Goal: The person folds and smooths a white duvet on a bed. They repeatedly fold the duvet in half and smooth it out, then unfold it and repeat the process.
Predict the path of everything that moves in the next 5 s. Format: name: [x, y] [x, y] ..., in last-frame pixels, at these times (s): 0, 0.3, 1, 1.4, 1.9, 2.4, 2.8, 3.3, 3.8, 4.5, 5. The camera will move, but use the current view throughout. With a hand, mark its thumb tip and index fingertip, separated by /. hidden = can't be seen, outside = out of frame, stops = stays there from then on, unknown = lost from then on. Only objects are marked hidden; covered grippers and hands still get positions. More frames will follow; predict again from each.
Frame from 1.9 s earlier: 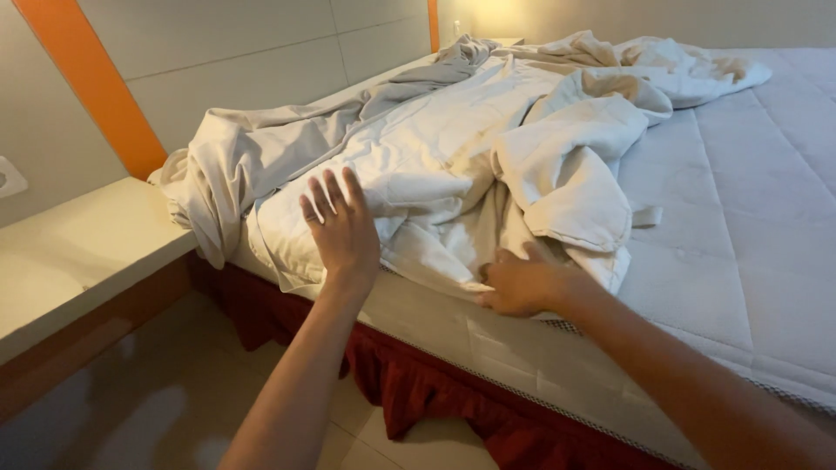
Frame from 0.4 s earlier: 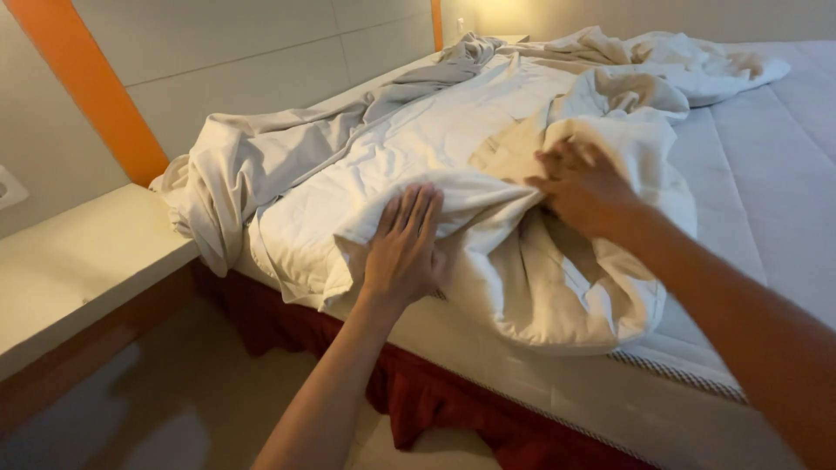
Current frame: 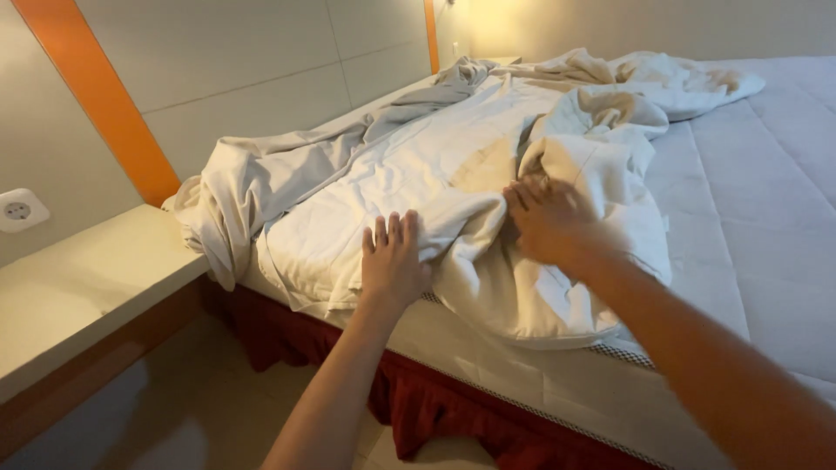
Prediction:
white quilted duvet: [490, 189] [492, 187] [500, 189] [498, 188] [492, 194] [495, 194] [493, 192] [512, 196] [499, 212] stops
left hand: [428, 261]/[408, 210] [400, 268]/[398, 220] [485, 269]/[457, 212] [473, 265]/[448, 235] [498, 265]/[491, 242] [529, 279]/[480, 228] [509, 289]/[496, 256] [566, 292]/[532, 238] [511, 213]/[482, 194] [592, 29]/[552, 17] [642, 2]/[580, 3]
right hand: [520, 237]/[506, 192] [463, 252]/[443, 222] [545, 271]/[501, 250] [484, 229]/[471, 196] [525, 251]/[505, 234] [532, 273]/[509, 221] [529, 281]/[514, 257] [567, 266]/[545, 229] [534, 187]/[538, 138] [632, 17]/outside outside

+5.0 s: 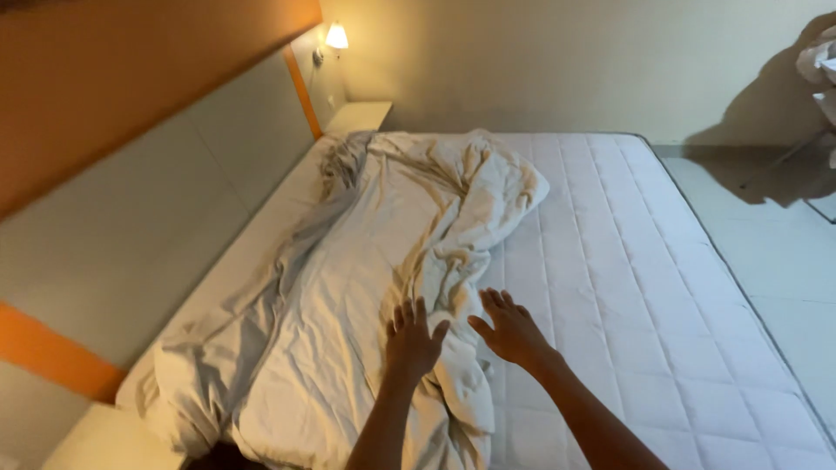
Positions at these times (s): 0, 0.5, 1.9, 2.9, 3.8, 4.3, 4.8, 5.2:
left hand: [450, 325]/[421, 300] [449, 342]/[415, 320] [658, 330]/[614, 307] [811, 223]/[776, 199] [751, 141]/[720, 130] [697, 137]/[671, 131] [629, 127]/[608, 124] [603, 124]/[584, 125]
right hand: [474, 320]/[487, 291] [468, 335]/[472, 301] [725, 316]/[703, 283] outside [780, 133]/[759, 122] [731, 118]/[712, 112] [664, 102]/[648, 99] [632, 94]/[616, 93]

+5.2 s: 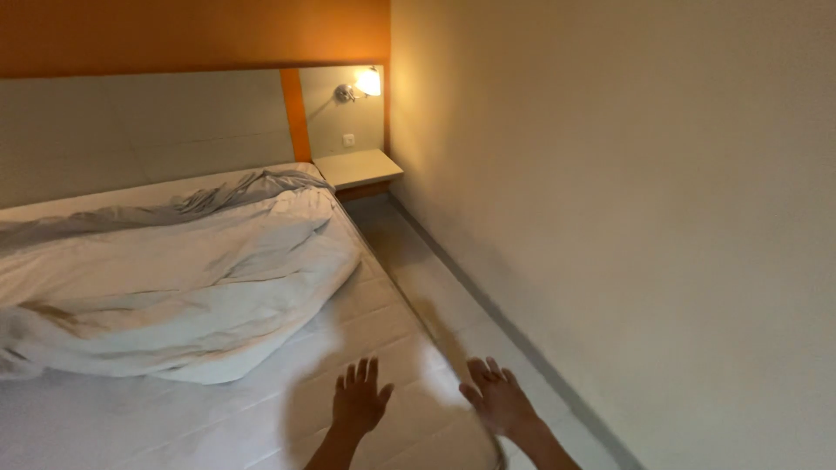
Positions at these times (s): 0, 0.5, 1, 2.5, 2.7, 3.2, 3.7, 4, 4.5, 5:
white quilted duvet: [183, 287] [183, 287] [183, 287] [183, 287] [183, 287] [170, 327] [164, 325] [154, 320] [152, 328] [162, 337]
left hand: [391, 383]/[373, 356] [428, 335]/[408, 315] [415, 288]/[394, 278] [334, 215]/[309, 208] [335, 227]/[306, 223] [327, 233]/[305, 228] [322, 230]/[303, 220] [323, 229]/[303, 221] [317, 237]/[304, 227] [320, 242]/[309, 237]
right hand: [463, 385]/[471, 359] [489, 312]/[488, 291] [459, 244]/[455, 229] [345, 206]/[328, 192] [339, 219]/[317, 207] [327, 235]/[307, 222] [321, 224]/[304, 215] [323, 223]/[307, 214] stops

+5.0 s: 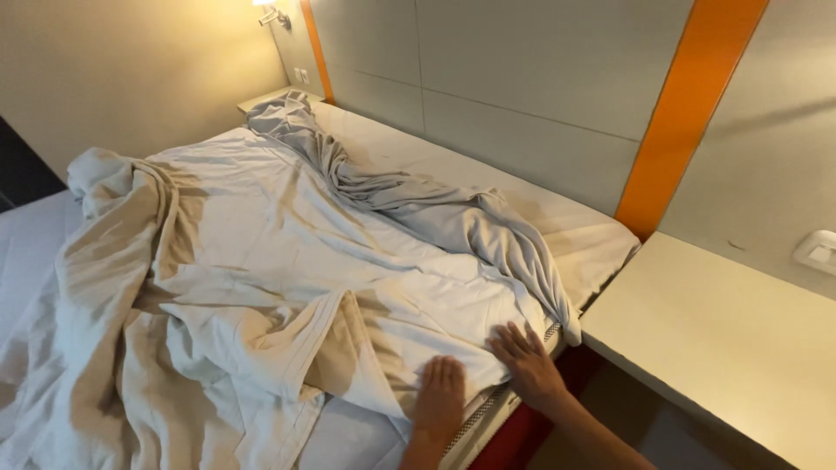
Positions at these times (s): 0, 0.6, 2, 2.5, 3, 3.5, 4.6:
white quilted duvet: [255, 294] [242, 299] [243, 293] [235, 312] [223, 306] [241, 293] [251, 313]
left hand: [459, 391]/[454, 362] [440, 367]/[430, 330] [400, 409]/[399, 378] [389, 450]/[388, 419] [379, 462]/[366, 386] [316, 369]/[312, 354] outside/[181, 458]
right hand: [514, 370]/[492, 337] [476, 403]/[446, 347] [468, 432]/[446, 377] [460, 456]/[431, 410] [414, 447]/[405, 386] [369, 397]/[405, 355] outside/[261, 466]

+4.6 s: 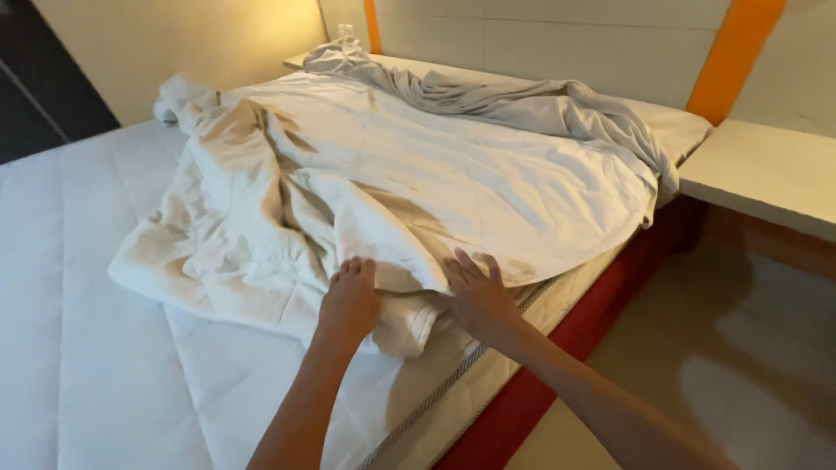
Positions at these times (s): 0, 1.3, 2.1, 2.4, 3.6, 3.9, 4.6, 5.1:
white quilted duvet: [366, 202] [357, 217] [359, 213] [350, 212] [409, 194] [425, 193] [375, 201] [351, 193]
left hand: [371, 293]/[372, 265] [412, 269]/[413, 269] [430, 285]/[428, 283] [482, 296]/[467, 275] [624, 244]/[617, 217] [642, 231]/[637, 207] [509, 218]/[494, 196] [496, 217]/[479, 190]
right hand: [450, 297]/[448, 263] [442, 292]/[443, 283] [473, 300]/[478, 271] [498, 292]/[499, 264] [647, 228]/[633, 209] [659, 223]/[644, 204] [543, 223]/[555, 200] [527, 204]/[539, 177]

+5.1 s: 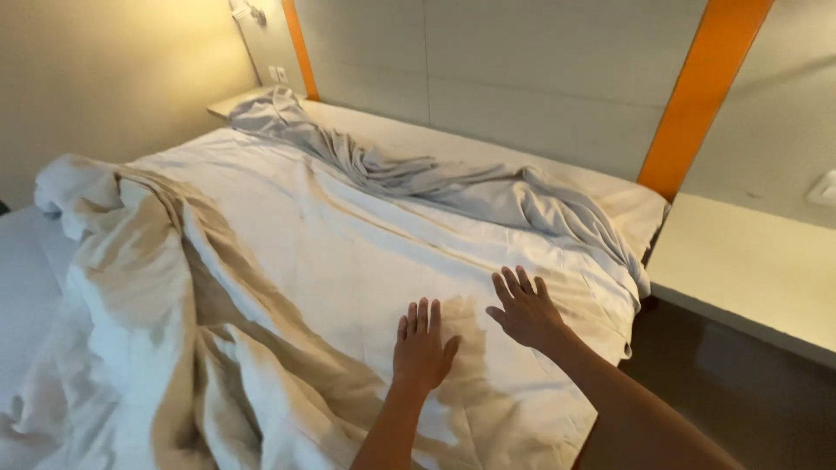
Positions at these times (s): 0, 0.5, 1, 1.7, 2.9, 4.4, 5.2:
white quilted duvet: [287, 300] [287, 300] [295, 274] [284, 264] [270, 262] [272, 307] [318, 351]
left hand: [456, 335]/[433, 300] [428, 288]/[406, 257] [448, 250]/[427, 228] [455, 242]/[430, 225] [393, 230]/[368, 215] [375, 303]/[351, 287] [397, 389]/[368, 363]
right hand: [490, 311]/[498, 275] [490, 276]/[489, 252] [472, 247]/[468, 225] [468, 242]/[473, 234] [417, 205]/[422, 195] [418, 284]/[420, 261] [452, 357]/[453, 325]

